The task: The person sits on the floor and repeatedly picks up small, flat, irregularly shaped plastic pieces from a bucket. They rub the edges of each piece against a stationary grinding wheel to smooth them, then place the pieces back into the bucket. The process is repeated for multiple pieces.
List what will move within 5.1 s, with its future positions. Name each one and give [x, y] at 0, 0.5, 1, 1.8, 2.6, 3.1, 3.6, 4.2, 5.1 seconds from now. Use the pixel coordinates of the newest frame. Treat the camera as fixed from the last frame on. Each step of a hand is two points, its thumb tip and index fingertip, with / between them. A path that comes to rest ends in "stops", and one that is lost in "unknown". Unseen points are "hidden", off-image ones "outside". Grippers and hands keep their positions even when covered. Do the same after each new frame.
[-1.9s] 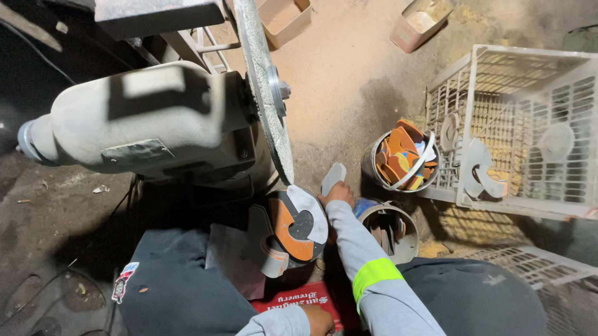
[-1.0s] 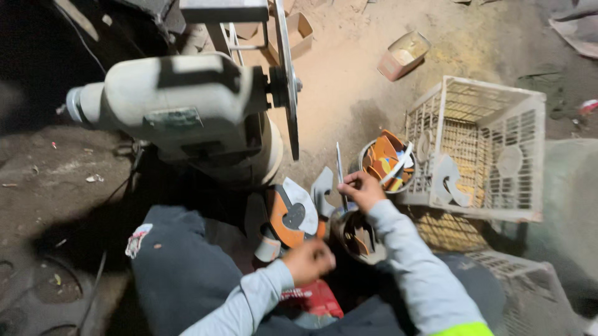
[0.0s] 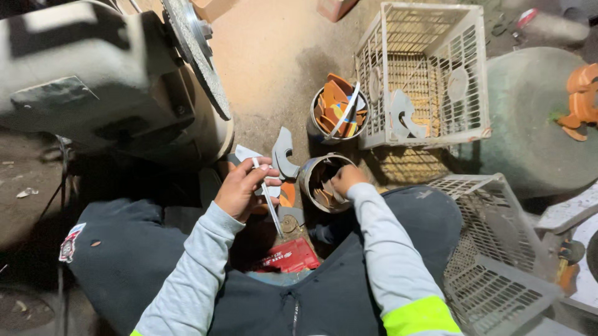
orange curved plastic piece: hidden hidden [373, 166] [326, 175] [297, 172] [332, 185] hidden hidden hidden
orange curved plastic piece: hidden hidden hidden hidden hidden hidden hidden [339, 191] [319, 206]
left hand: [264, 167]/[270, 163] [273, 175]/[274, 163] [271, 178]/[275, 174] [275, 176]/[276, 171] [269, 170]/[275, 158] [271, 169]/[276, 161] [272, 173]/[277, 163] [278, 179]/[272, 163] [269, 167]/[265, 168]
right hand: [332, 178]/[338, 178] [324, 189]/[332, 182] [402, 150]/[402, 143] [339, 167]/[327, 151] [299, 188]/[307, 168] [338, 183]/[340, 178] [324, 197]/[333, 189] [362, 185]/[368, 177] [315, 197]/[312, 197]

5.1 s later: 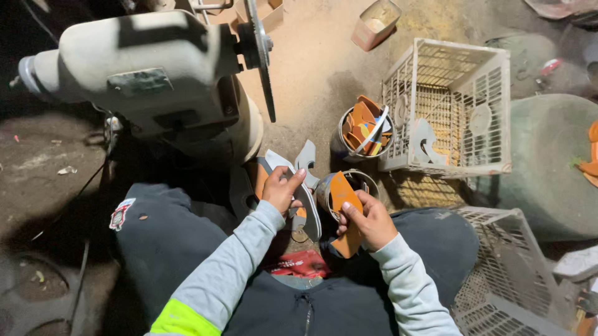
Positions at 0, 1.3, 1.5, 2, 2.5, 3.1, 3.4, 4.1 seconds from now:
pair of grey curved plastic pieces: [306, 203] [321, 206] [318, 202] [310, 203] [306, 207] [248, 189] [250, 189] [250, 194]
orange curved plastic piece: [347, 211] [323, 206] [320, 201] [312, 203] [307, 207] hidden hidden hidden
left hand: [302, 170]/[297, 172] [317, 187]/[324, 182] [308, 184]/[310, 178] [303, 173]/[315, 168] [303, 174]/[312, 169] [234, 162]/[225, 156] [238, 174]/[236, 166] [240, 174]/[237, 168]
right hand: [344, 202]/[341, 202] [324, 221]/[324, 195] [325, 224]/[332, 198] [310, 236]/[318, 219] [303, 250]/[310, 215] [263, 219]/[257, 209] [263, 220]/[257, 210] [316, 203]/[317, 195]

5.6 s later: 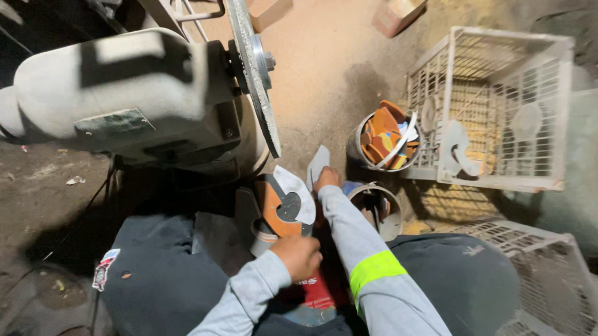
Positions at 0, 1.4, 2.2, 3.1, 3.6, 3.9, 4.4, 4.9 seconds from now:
pair of grey curved plastic pieces: [319, 166] [329, 155] [340, 160] [271, 196] [258, 195] [270, 190] [367, 133] [448, 114]
left hand: [319, 257]/[311, 255] [331, 300]/[321, 287] [336, 283]/[329, 264] [260, 177]/[275, 170] [246, 172]/[258, 168] [265, 172]/[275, 164] [294, 181]/[300, 172] [344, 232]/[354, 221]
right hand: [315, 181]/[323, 171] [310, 178]/[323, 166] [325, 176]/[334, 170] [292, 245]/[292, 224] [281, 246]/[280, 214] [284, 239]/[288, 217] [386, 186]/[393, 174] [451, 145]/[463, 136]

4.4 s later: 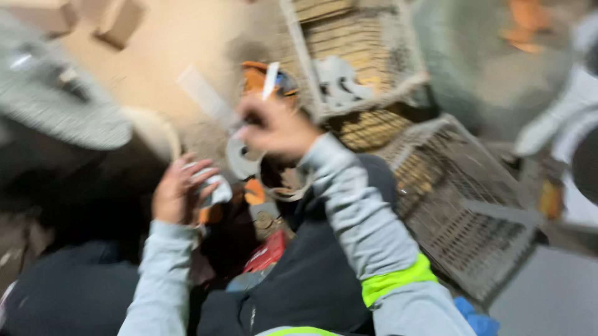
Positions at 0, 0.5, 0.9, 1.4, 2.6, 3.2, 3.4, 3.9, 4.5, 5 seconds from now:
pair of grey curved plastic pieces: [210, 98] [268, 50] [291, 41] [277, 77] [237, 149] [211, 169] [206, 173] [202, 187] [215, 169] [213, 167]
orange curved plastic piece: hidden hidden [273, 169] [231, 152] [238, 166] [207, 169] [203, 172] [202, 187] [213, 196] [213, 196]
left hand: [179, 169]/[192, 159] [281, 193]/[285, 180] [251, 164]/[248, 161] [234, 182]/[227, 166] [239, 182]/[237, 167] [222, 171]/[217, 158] [216, 176]/[201, 161] [187, 182]/[181, 159] [184, 188]/[187, 157] [185, 188]/[189, 159]
right hand: [241, 135]/[241, 122] [275, 76]/[281, 64] [306, 61]/[305, 45] [288, 94]/[285, 81] [252, 152]/[243, 141] [226, 187]/[216, 166] [221, 193]/[209, 173] [226, 213]/[202, 180] [238, 170]/[228, 156] [232, 178]/[227, 164]

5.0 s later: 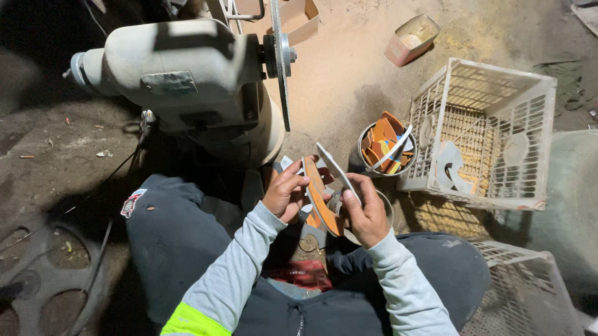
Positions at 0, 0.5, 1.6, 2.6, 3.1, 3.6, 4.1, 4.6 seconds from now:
pair of grey curved plastic pieces: [335, 175] [343, 175] [306, 193] [256, 188] stops
orange curved plastic piece: [319, 198] [327, 208] [308, 193] hidden hidden hidden hidden hidden
left hand: [305, 178]/[317, 158] [318, 192]/[329, 170] [302, 179]/[302, 159] [248, 187]/[243, 172] [252, 188]/[243, 175] [268, 194]/[238, 173] [261, 196]/[244, 184] [266, 191]/[228, 170]
right hand: [346, 193]/[346, 180] [336, 190]/[351, 179] [306, 226]/[314, 191] [339, 191]/[347, 172] [357, 179]/[367, 165] [390, 168]/[399, 157] [435, 167]/[440, 159] [432, 168]/[438, 161]

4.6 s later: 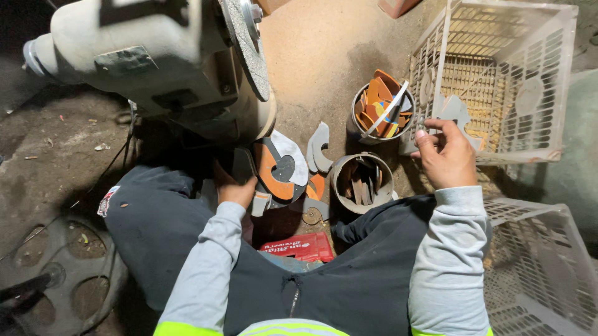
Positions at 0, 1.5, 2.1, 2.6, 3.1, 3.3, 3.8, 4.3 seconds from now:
pair of grey curved plastic pieces: [318, 147] [318, 147] [319, 139] [340, 143] [302, 182] [308, 173] [267, 188] [264, 185]
left hand: [254, 174]/[213, 157] [320, 269]/[314, 263] [322, 264]/[324, 252] [321, 204]/[325, 202] [271, 162]/[281, 158] [266, 161]/[279, 160] [241, 157]/[269, 158] [235, 149]/[266, 151]
right hand: [420, 133]/[426, 124] [315, 164]/[325, 151] [313, 147]/[324, 140] [385, 146]/[375, 142] [336, 187]/[336, 178] [349, 178]/[349, 174] [289, 230]/[272, 213] [281, 227]/[272, 209]

